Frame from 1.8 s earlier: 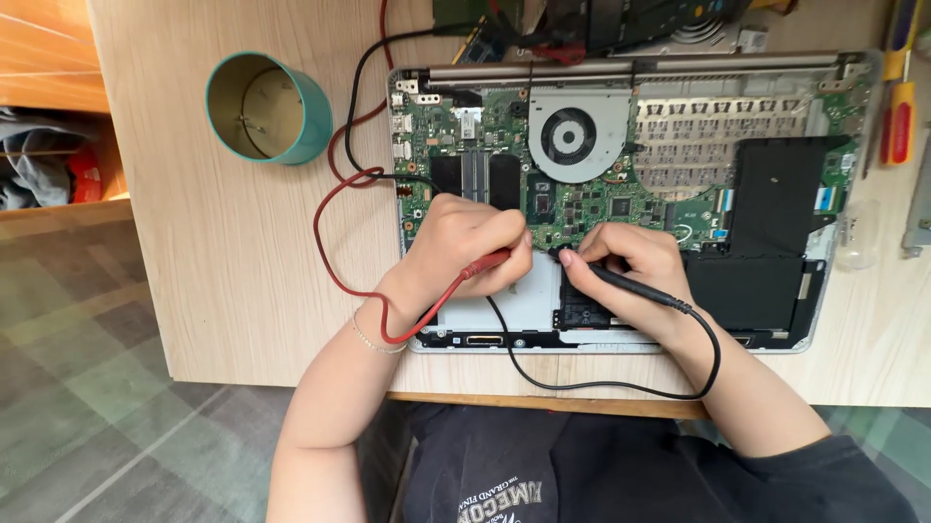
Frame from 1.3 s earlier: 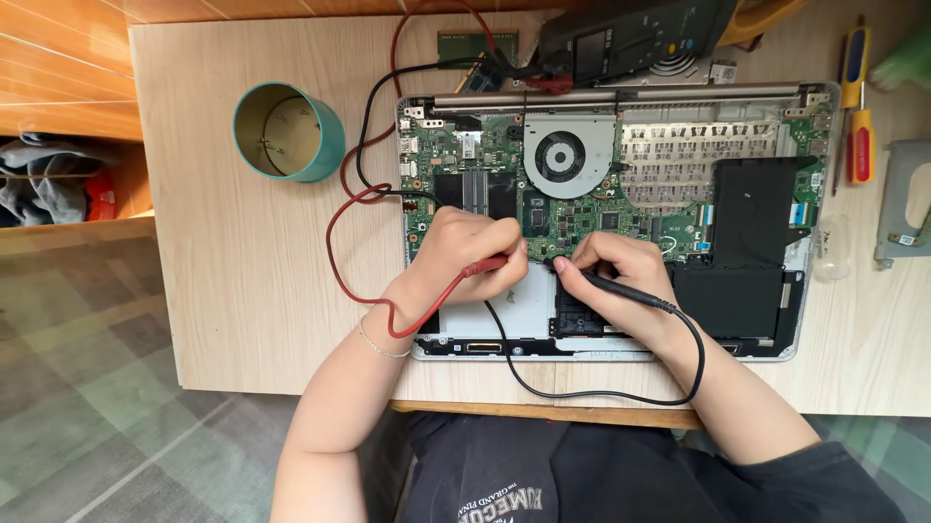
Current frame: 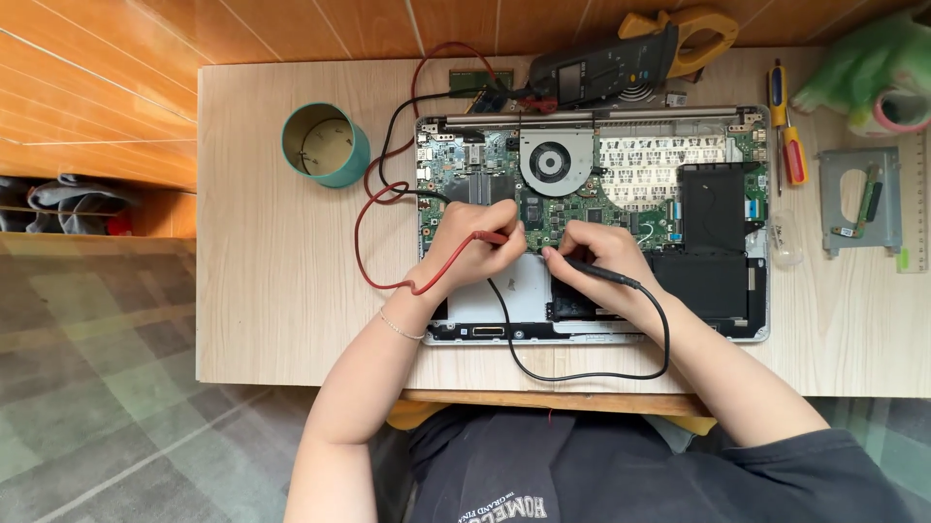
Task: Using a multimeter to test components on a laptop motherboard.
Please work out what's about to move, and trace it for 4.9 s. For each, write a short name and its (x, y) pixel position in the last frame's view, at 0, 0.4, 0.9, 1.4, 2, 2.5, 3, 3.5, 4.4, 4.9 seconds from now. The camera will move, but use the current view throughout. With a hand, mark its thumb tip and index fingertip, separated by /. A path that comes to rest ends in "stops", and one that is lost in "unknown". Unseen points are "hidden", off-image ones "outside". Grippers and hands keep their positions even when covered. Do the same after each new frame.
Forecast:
red multimeter probe: (492, 238) (493, 240) (491, 237) (469, 211) (457, 198) (453, 189) (442, 199) (406, 200) (366, 171) (364, 196)
black multimeter probe: (596, 272) (592, 270) (591, 271) (636, 255) (641, 228) (570, 233) (602, 225) (610, 231) (614, 229) (567, 223)
silver laptop cooling fan: (554, 161) (554, 161) (554, 161) (554, 161) (554, 161) (567, 152) (587, 149) (575, 155) stops
left hand: (521, 228)/(498, 235) (524, 226)/(498, 235) (524, 223)/(497, 234) (499, 194)/(484, 201) (482, 186)/(480, 179) (474, 174)/(467, 168) (465, 181)/(465, 184) (436, 184)/(427, 207) (387, 150)/(396, 181) (381, 177)/(396, 191)
right hand: (545, 256)/(570, 261) (544, 255)/(568, 259) (545, 255)/(569, 259) (573, 235)/(587, 232) (597, 208)/(590, 192) (538, 226)/(549, 208) (568, 204)/(572, 199) (570, 210)/(572, 203) (596, 209)/(597, 194) (524, 209)/(519, 204)

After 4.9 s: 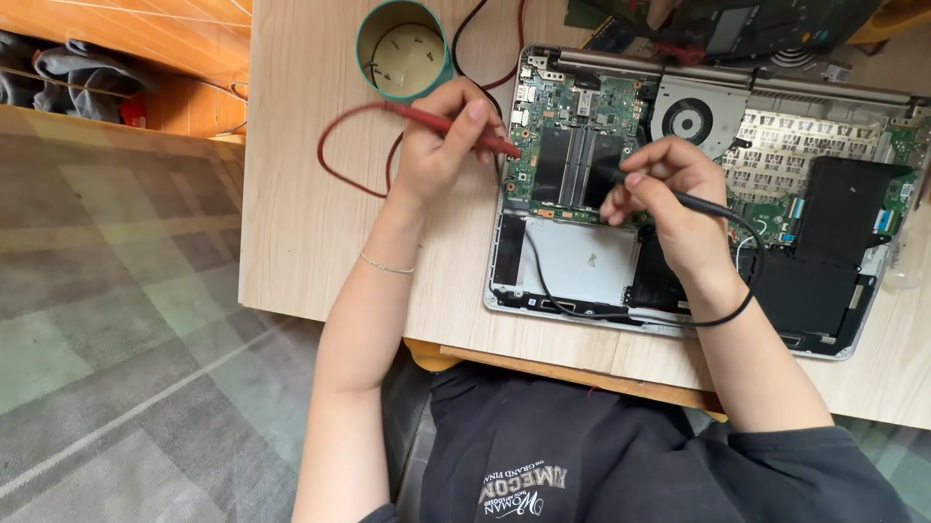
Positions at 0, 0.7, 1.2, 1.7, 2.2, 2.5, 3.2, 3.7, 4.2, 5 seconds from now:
red multimeter probe: (454, 129) (466, 148) (489, 129) (499, 131) (501, 132) (499, 130) (495, 131) (495, 132) (501, 129) (522, 131)
black multimeter probe: (687, 200) (664, 180) (614, 188) (610, 193) (604, 196) (607, 199) (613, 199) (612, 200) (613, 202) (707, 174)
left hand: (484, 109)/(489, 128) (516, 128)/(491, 137) (528, 135)/(516, 128) (533, 134)/(517, 134) (534, 132)/(517, 132) (532, 130)/(520, 131) (527, 131)/(513, 132) (524, 131)/(512, 131) (529, 132)/(519, 130) (564, 118)/(540, 128)
right hand: (635, 175)/(630, 168) (618, 160)/(633, 154) (579, 179)/(591, 163) (573, 183)/(586, 173) (566, 182)/(578, 175) (570, 185)/(578, 178) (576, 185)/(583, 176) (575, 187)/(582, 176) (574, 189)/(582, 178) (673, 130)/(669, 140)

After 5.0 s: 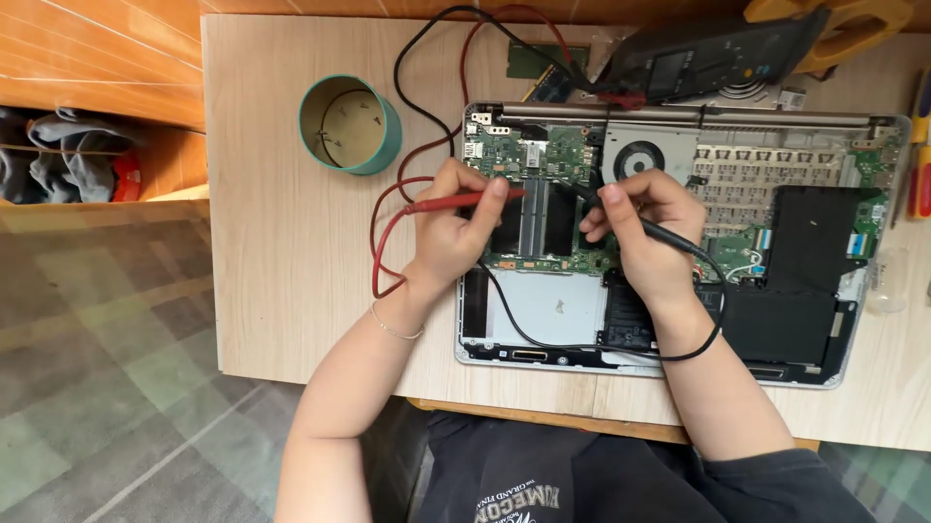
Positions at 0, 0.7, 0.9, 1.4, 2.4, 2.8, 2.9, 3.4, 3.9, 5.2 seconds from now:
red multimeter probe: (465, 200) (467, 195) (467, 196) (470, 197) (467, 193) (466, 190) (461, 193) (471, 204) (688, 469) (731, 351)
black multimeter probe: (649, 228) (634, 226) (632, 227) (630, 227) (609, 228) (608, 226) (599, 224) (635, 237) (855, 493) (792, 400)
left hand: (504, 186)/(484, 194) (502, 175)/(483, 192) (504, 176)/(485, 192) (506, 175)/(487, 192) (500, 171)/(482, 187) (499, 170)/(481, 184) (497, 171)/(480, 185) (506, 198)/(488, 205) outside/(684, 506) (696, 456)/(698, 334)
right hand: (611, 187)/(610, 196) (585, 196)/(600, 206) (583, 195)/(598, 207) (578, 193)/(593, 205) (567, 194)/(584, 209) (565, 192)/(583, 205) (560, 194)/(578, 206) (605, 202)/(610, 199) (843, 460)/outside (722, 369)/(797, 355)

